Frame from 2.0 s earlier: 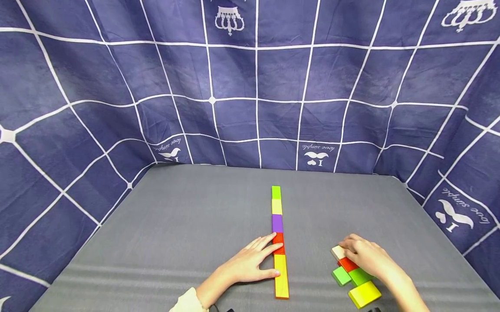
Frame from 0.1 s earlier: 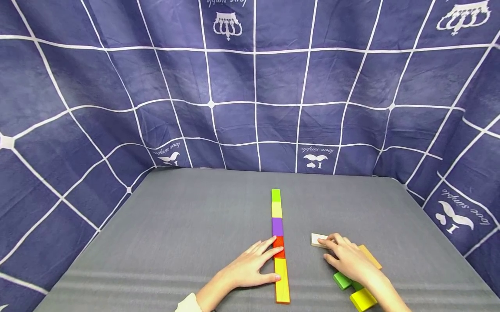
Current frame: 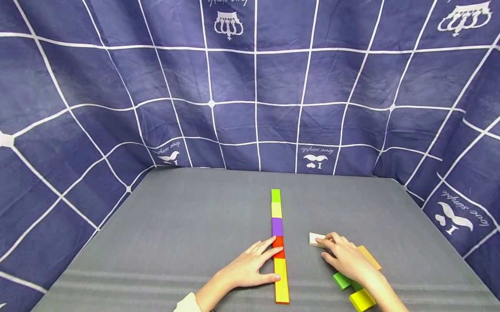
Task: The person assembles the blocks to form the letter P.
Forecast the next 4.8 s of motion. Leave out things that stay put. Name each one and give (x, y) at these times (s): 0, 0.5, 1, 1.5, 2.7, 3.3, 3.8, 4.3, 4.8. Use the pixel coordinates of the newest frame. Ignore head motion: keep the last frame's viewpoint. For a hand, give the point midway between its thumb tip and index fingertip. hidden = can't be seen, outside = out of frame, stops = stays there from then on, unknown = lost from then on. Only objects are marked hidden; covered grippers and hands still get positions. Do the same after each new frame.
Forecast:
white block: (319, 239) (305, 227) (297, 211) (292, 200) (288, 194) stops
right hand: (319, 251) (305, 238) (297, 219) (292, 206) (289, 201) (299, 197) (326, 213) (347, 251) (351, 275)

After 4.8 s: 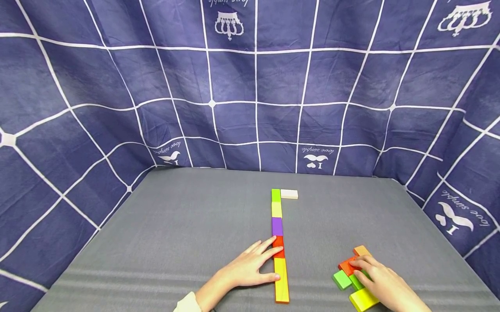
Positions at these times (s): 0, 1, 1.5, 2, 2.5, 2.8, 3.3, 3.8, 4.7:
red-orange block: (351, 265) (331, 247) (320, 233) (311, 219) (309, 205) (307, 201) stops
right hand: (351, 274) (332, 256) (322, 243) (314, 225) (311, 209) (310, 205) (309, 203) (307, 201) (334, 219)

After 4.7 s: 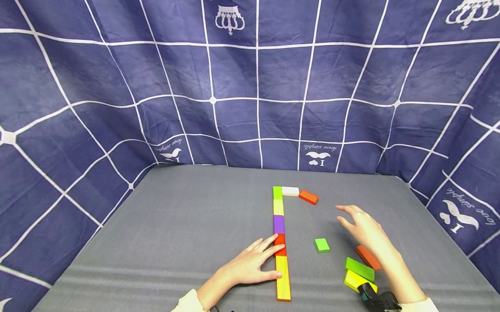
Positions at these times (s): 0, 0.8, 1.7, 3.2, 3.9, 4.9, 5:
long green block: (360, 269) (359, 269) (324, 235) (324, 209) stops
light orange block: (369, 257) (369, 257) (369, 257) (369, 257) (369, 257) (362, 255) (359, 253)
right hand: (337, 217) (357, 277) (325, 243) (323, 213) (341, 219) (361, 263) (358, 262)

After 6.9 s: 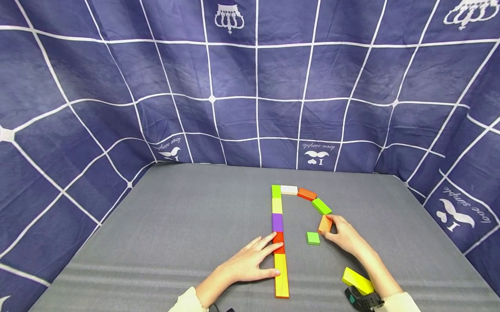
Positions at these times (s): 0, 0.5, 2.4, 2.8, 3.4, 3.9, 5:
bright yellow block: (358, 281) (358, 281) (358, 281) (342, 271) (321, 257) (313, 240) (306, 233)
right hand: (325, 227) (324, 229) (351, 284) unknown

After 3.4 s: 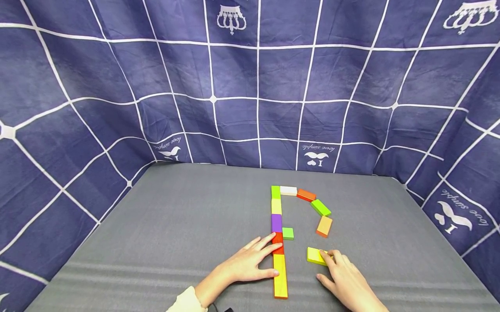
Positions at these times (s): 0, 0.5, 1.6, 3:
bright yellow block: (320, 257) (312, 241) (305, 234) (305, 234)
right hand: (318, 269) (310, 252) (315, 228) (324, 209)

